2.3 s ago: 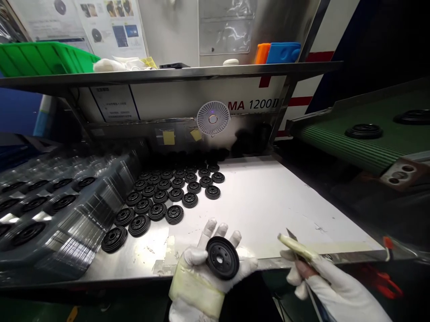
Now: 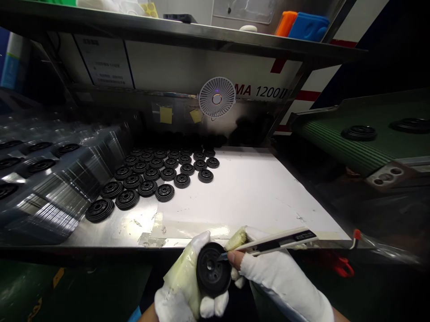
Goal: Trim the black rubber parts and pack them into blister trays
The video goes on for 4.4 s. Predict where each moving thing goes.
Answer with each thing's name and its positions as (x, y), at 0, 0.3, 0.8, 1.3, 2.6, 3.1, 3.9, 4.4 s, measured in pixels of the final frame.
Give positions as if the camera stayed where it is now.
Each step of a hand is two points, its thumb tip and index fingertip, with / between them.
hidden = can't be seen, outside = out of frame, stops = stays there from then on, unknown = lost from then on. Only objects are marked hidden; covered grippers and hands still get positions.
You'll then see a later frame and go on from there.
utility knife: (271, 244) (274, 246) (270, 249) (267, 258) (306, 238) (343, 138) (252, 232) (241, 229)
black rubber disc: (213, 267) (212, 264) (207, 252) (208, 256) (211, 235) (204, 208) (198, 180) (198, 180)
black rubber disc: (359, 133) (359, 133) (359, 133) (359, 133) (359, 133) (318, 162) (234, 222) (203, 231)
left hand: (206, 232)/(231, 282) (205, 228)/(233, 274) (223, 257)/(224, 239) (225, 250)/(233, 240) (213, 233)/(219, 219) (192, 200)/(203, 196) (220, 190)/(224, 186) (204, 212)/(208, 205)
right hand: (230, 248)/(233, 268) (233, 247)/(235, 271) (241, 240)/(244, 249) (238, 246)/(239, 251) (274, 242)/(269, 249) (347, 126)/(345, 127) (236, 209)/(233, 213) (246, 218)/(234, 206)

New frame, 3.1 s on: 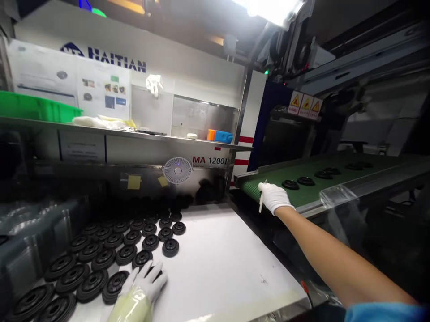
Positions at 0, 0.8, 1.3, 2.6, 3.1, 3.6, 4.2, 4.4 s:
utility knife: (261, 199) (208, 316) (196, 317) outside outside outside outside outside
black rubber disc: (162, 297) (159, 256) stops
black rubber disc: (240, 228) (189, 313) outside outside (154, 321) outside stops
left hand: (152, 288)/(166, 277) (179, 266)/(186, 259) (163, 304)/(170, 292) (156, 293)/(156, 287) (155, 292)/(156, 281) (155, 290)/(154, 287) (153, 291)/(153, 286) (152, 296)/(154, 281)
right hand: (260, 191)/(260, 191) (191, 288)/(191, 295) (200, 299)/(190, 285) outside outside outside outside outside

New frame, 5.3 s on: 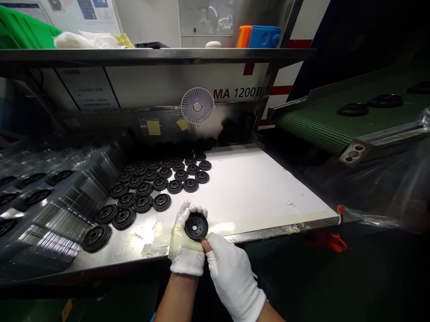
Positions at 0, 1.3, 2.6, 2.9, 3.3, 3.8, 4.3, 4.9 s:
utility knife: (204, 240) (211, 237) (208, 248) (245, 238) (275, 248) (293, 238) (260, 229) (259, 231)
black rubber disc: (196, 226) (198, 232) (196, 231) (202, 229) (200, 226) (206, 240) (212, 254) (212, 255)
left hand: (191, 210)/(189, 203) (192, 214)/(193, 208) (190, 212)/(192, 208) (190, 219)/(195, 203) (193, 214)/(200, 209) (198, 221)/(211, 219) (202, 224)/(229, 252) (199, 228)/(229, 259)
right hand: (209, 242)/(210, 254) (215, 242)/(215, 253) (205, 252)/(216, 261) (247, 249)/(238, 221) (275, 224)/(259, 209) (247, 236)/(249, 253) (226, 237)/(238, 265) (223, 238)/(231, 271)

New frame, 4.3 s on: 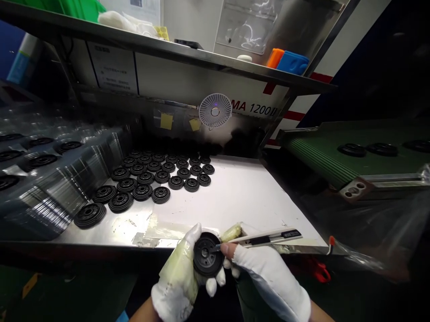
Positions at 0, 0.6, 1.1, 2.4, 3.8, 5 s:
utility knife: (261, 240) (260, 241) (259, 241) hidden (270, 253) (395, 158)
black rubber disc: (208, 254) (207, 255) (210, 252) (215, 246) (213, 249) (231, 192)
left hand: (201, 224)/(225, 256) (198, 226)/(223, 263) (194, 222)/(222, 245) (215, 233)/(219, 225) (225, 254)/(223, 240) (237, 203)/(242, 208)

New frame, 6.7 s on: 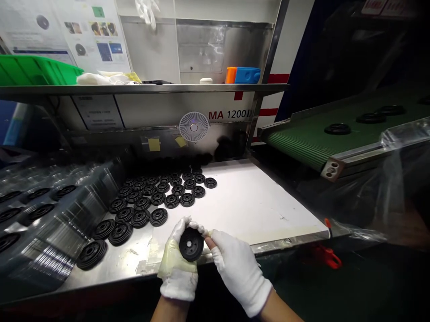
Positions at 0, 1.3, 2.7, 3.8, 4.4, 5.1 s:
utility knife: (205, 236) (207, 243) (199, 253) (208, 246) (206, 252) (222, 264)
left hand: (188, 223)/(189, 220) (188, 219)/(189, 216) (185, 220)/(184, 212) (191, 224)/(193, 215) (193, 226)/(197, 218) (186, 221)/(189, 217)
right hand: (208, 238)/(210, 247) (211, 246)/(212, 256) (202, 254)/(203, 264) (212, 250)/(211, 260) (211, 253)/(211, 265) (212, 263)/(222, 274)

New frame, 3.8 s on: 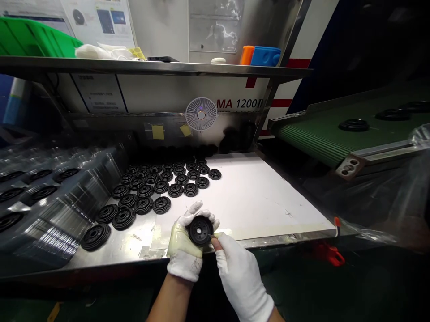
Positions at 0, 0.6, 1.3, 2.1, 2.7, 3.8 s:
utility knife: (212, 237) (210, 242) (227, 255) (216, 255) (245, 239) (350, 108)
black rubber disc: (200, 231) (199, 234) (194, 230) (196, 230) (195, 233) (220, 177)
left hand: (196, 214)/(199, 205) (199, 216)/(203, 209) (191, 211)/(194, 207) (192, 211)/(195, 206) (187, 214)/(193, 206) (228, 188)/(229, 181)
right hand: (216, 241)/(215, 250) (215, 244)/(215, 255) (216, 253)/(226, 265) (213, 256)/(219, 266) (248, 247)/(238, 224) (349, 114)/(353, 118)

